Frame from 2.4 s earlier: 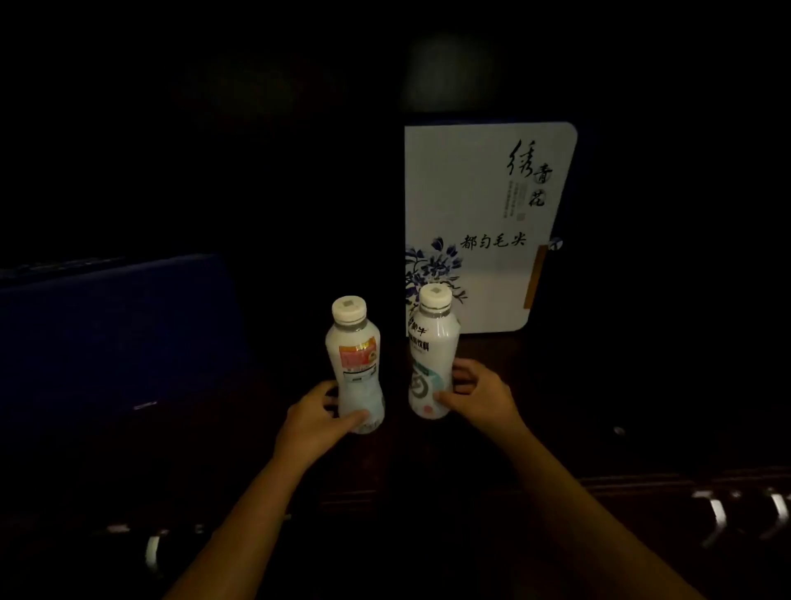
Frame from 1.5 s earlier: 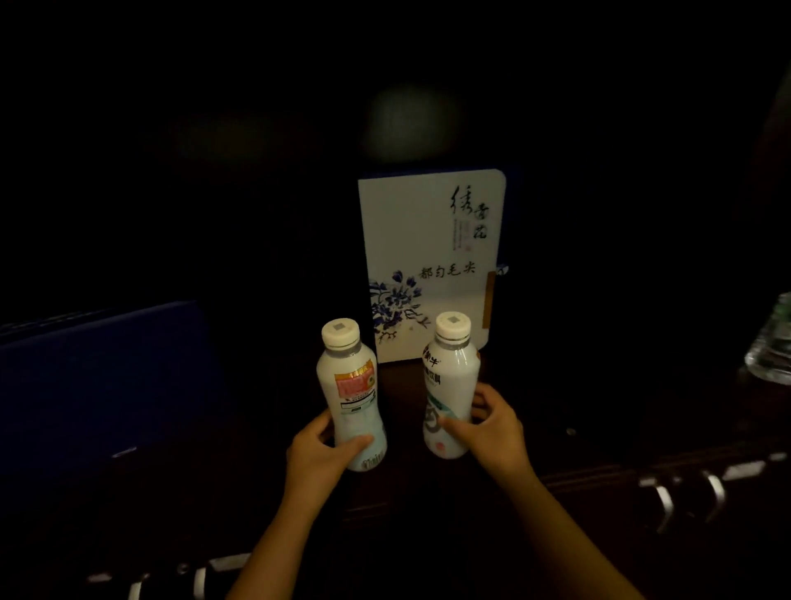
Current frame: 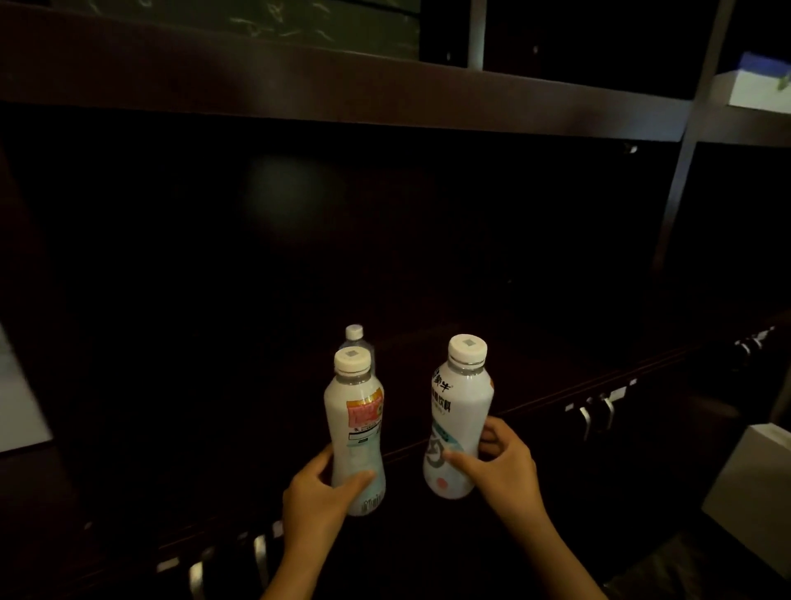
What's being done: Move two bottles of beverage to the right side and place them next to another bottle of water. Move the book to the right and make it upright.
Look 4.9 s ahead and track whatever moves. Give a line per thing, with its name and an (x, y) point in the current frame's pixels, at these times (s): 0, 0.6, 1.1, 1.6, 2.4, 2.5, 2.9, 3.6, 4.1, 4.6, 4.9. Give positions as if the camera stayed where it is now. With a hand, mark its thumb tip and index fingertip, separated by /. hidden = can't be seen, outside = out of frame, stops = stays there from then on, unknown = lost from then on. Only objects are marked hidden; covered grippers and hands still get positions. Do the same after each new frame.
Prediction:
white drink bottle: (356, 433) (412, 371) (413, 361) (410, 363) (417, 359) (417, 359) (417, 359) hidden hidden hidden hidden
white drink bottle: (459, 417) (462, 346) (453, 348) (450, 351) (452, 349) (452, 349) (452, 349) hidden hidden hidden hidden
white floral book-shaped box: (17, 402) (17, 402) (17, 402) (17, 402) (17, 402) (17, 402) (17, 402) (17, 402) (17, 402) (17, 402) (26, 351)
left hand: (371, 471)/(340, 438) (426, 396)/(406, 378) (427, 385)/(408, 367) (424, 389)/(407, 375) (418, 399)/(392, 380) (399, 419)/(381, 398) (179, 563)/(163, 520) outside outside outside outside
right hand: (441, 455)/(463, 419) (455, 368)/(466, 350) (448, 368)/(455, 351) (448, 374)/(453, 355) (445, 392)/(456, 363) (431, 405)/(443, 370) (284, 491)/(299, 432) outside outside outside/(11, 351) outside/(65, 291)

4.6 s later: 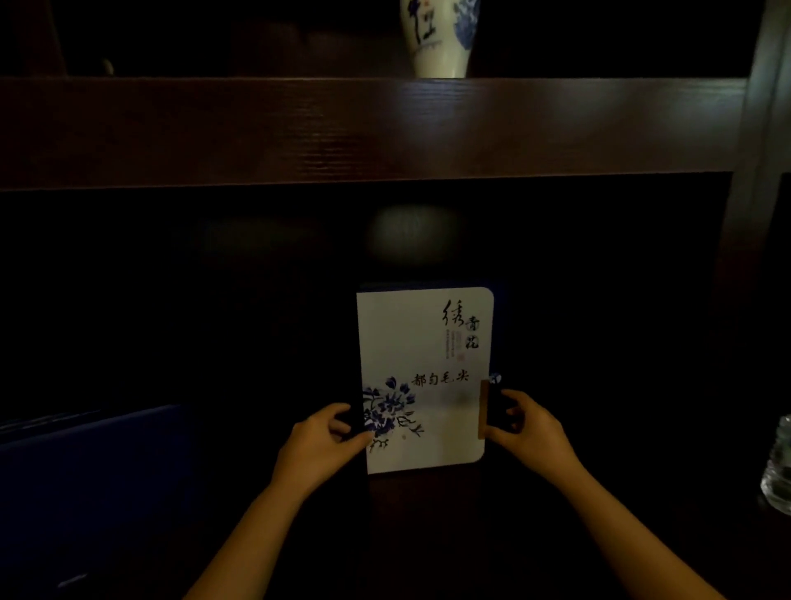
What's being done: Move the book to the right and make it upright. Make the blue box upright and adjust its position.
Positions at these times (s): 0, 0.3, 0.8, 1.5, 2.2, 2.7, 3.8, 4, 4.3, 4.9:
white floral book-shaped box: (426, 377) (428, 376) (427, 378) (423, 411) (436, 484) (442, 491) outside stops
blue gift box: (93, 497) (93, 497) (93, 497) (93, 497) (93, 497) (93, 497) (93, 497) (93, 497) (93, 497) (18, 500)
left hand: (374, 432)/(348, 402) (384, 376)/(351, 344) (383, 367)/(357, 348) (359, 406)/(340, 379) (340, 465)/(315, 422) (336, 464)/(310, 422) (48, 536)/outside outside outside outside
right hand: (477, 429)/(503, 388) (483, 370)/(518, 335) (478, 361)/(493, 347) (485, 395)/(507, 375) (510, 443)/(538, 413) (509, 446)/(540, 410) (169, 522)/(190, 446) (129, 463)/(165, 394) (131, 450)/(163, 384) (128, 450)/(153, 407)

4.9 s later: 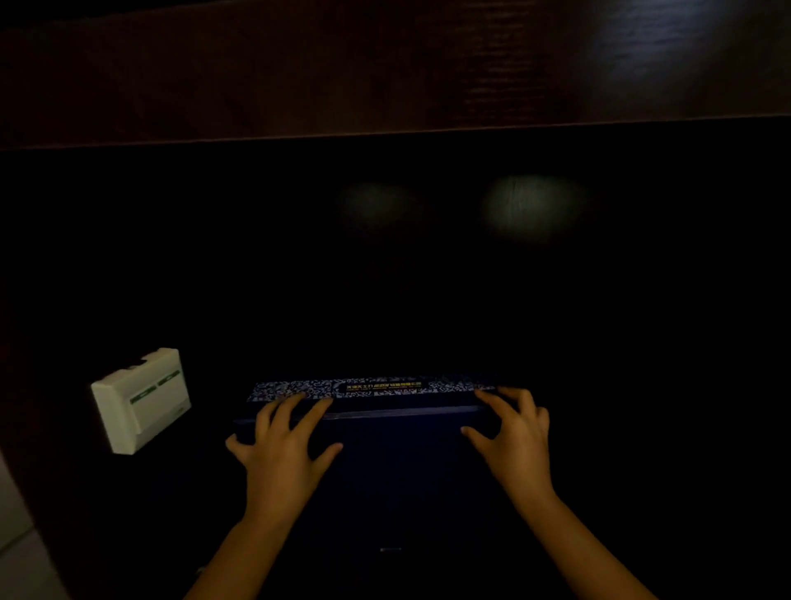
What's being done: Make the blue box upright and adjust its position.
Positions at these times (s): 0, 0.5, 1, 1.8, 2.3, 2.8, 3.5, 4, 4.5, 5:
blue gift box: (386, 460) (417, 466) (414, 462) (481, 491) (416, 491) (413, 497) (405, 493) (412, 496) (401, 496) (437, 495)
left hand: (336, 463)/(326, 412) (433, 423)/(415, 376) (463, 423)/(445, 394) (505, 440)/(479, 406) (486, 480)/(444, 406) (486, 482)/(452, 414) (411, 534)/(416, 423) (351, 510)/(385, 423) (349, 515)/(328, 443) (352, 498)/(348, 418)
right hand: (466, 429)/(482, 388) (491, 437)/(521, 367) (484, 443)/(471, 396) (546, 514)/(583, 450) (468, 585)/(488, 491) (425, 587)/(481, 503) (454, 488)/(449, 396) (433, 519)/(442, 431) (490, 460)/(501, 388) (545, 497)/(561, 422)

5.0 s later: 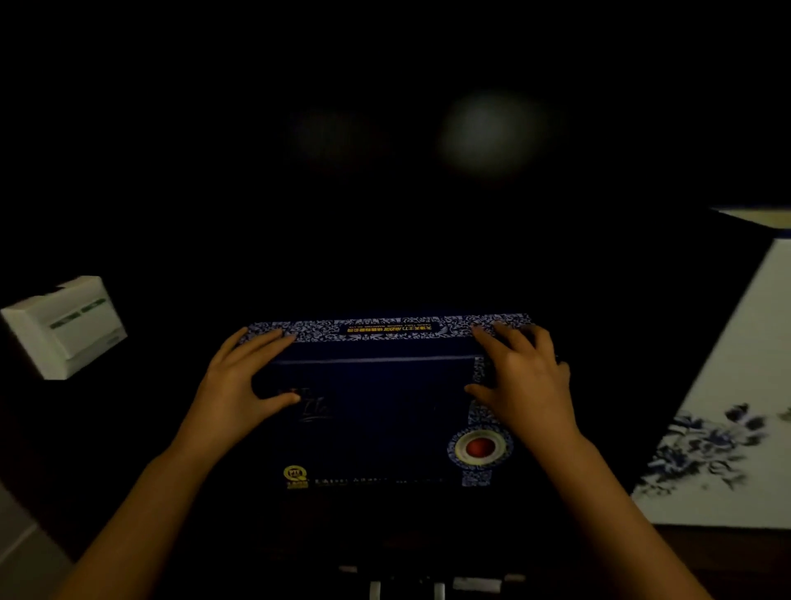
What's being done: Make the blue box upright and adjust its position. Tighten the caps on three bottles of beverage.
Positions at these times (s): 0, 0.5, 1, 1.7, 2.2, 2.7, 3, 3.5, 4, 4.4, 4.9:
blue gift box: (389, 406) (410, 410) (419, 417) (412, 410) (393, 375) (393, 375) hidden hidden hidden hidden hidden
left hand: (294, 401)/(284, 331) (318, 398)/(310, 328) (328, 406)/(319, 335) (328, 407)/(318, 337) (515, 432)/(488, 348) outside unknown
right hand: (466, 381)/(481, 317) (506, 392)/(513, 329) (525, 402)/(530, 336) (520, 407)/(529, 344) (699, 477)/(691, 397) unknown

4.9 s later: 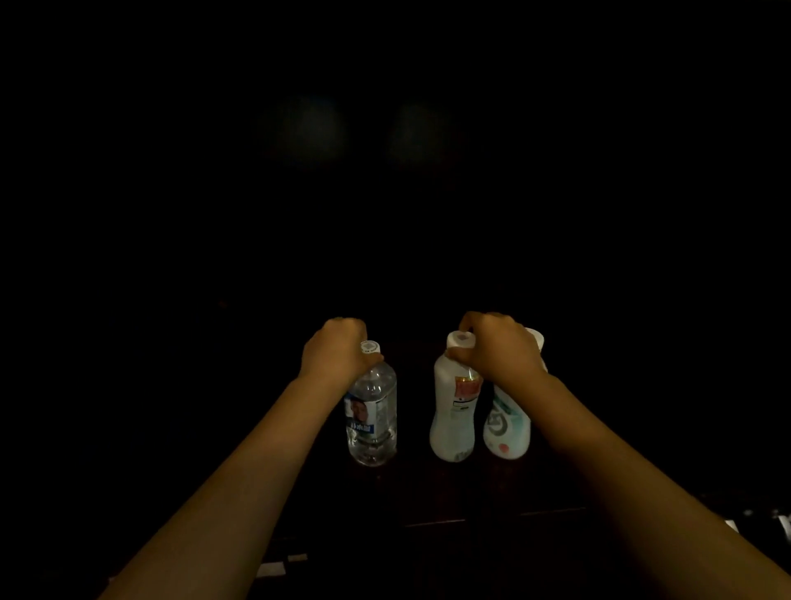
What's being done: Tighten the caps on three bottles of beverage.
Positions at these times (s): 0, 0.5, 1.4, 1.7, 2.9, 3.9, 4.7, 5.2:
white drink bottle: (456, 398) (441, 399) (450, 402) (443, 406) (434, 410) stops
white drink bottle: (510, 403) (510, 403) (510, 403) (510, 403) (514, 394) (513, 400) (499, 403) (486, 406)
left hand: (380, 352)/(362, 345) (394, 365)/(391, 341) (379, 370)/(381, 351) (379, 366)/(382, 346) (331, 450)/(312, 421) stops
right hand: (450, 345)/(467, 339) (435, 355)/(439, 320) (442, 356)/(439, 335) (438, 362)/(427, 340) (508, 348)/(524, 331) (515, 360)/(506, 331) (489, 452)/(494, 407) (476, 456)/(483, 407)

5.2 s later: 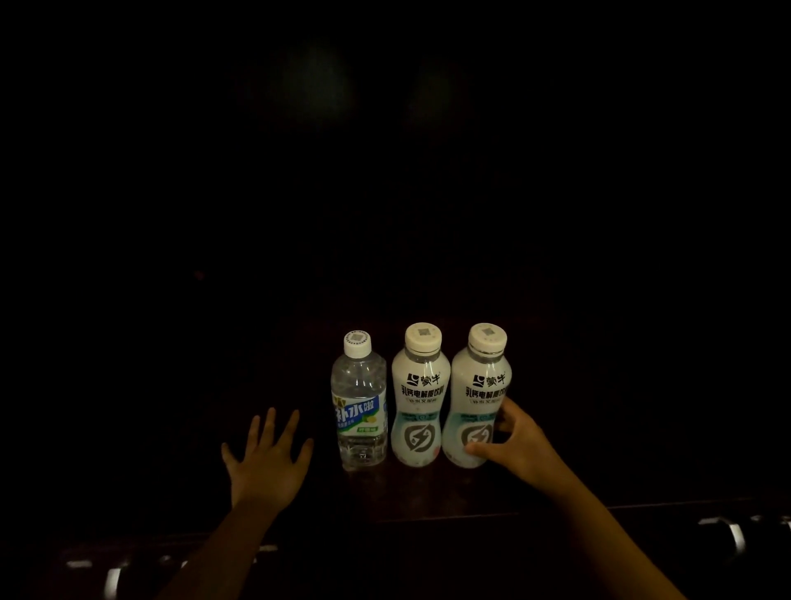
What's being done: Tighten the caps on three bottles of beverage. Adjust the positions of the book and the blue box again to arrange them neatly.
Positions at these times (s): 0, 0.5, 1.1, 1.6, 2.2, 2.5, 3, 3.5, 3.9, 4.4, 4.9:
white drink bottle: (477, 397) (471, 398) (472, 400) (465, 418) (465, 418) (465, 418) (465, 418) hidden hidden hidden hidden
left hand: (309, 437)/(292, 404) (309, 437)/(291, 404) (312, 438)/(294, 408) (316, 245)/(289, 220) (277, 275)/(232, 189) (184, 331)/(144, 257) outside outside outside outside outside
right hand: (463, 449)/(475, 397) (457, 450)/(470, 396) (458, 453)/(466, 394) (538, 259)/(553, 219) (369, 271)/(400, 181) (328, 347)/(348, 259) outside outside outside outside outside

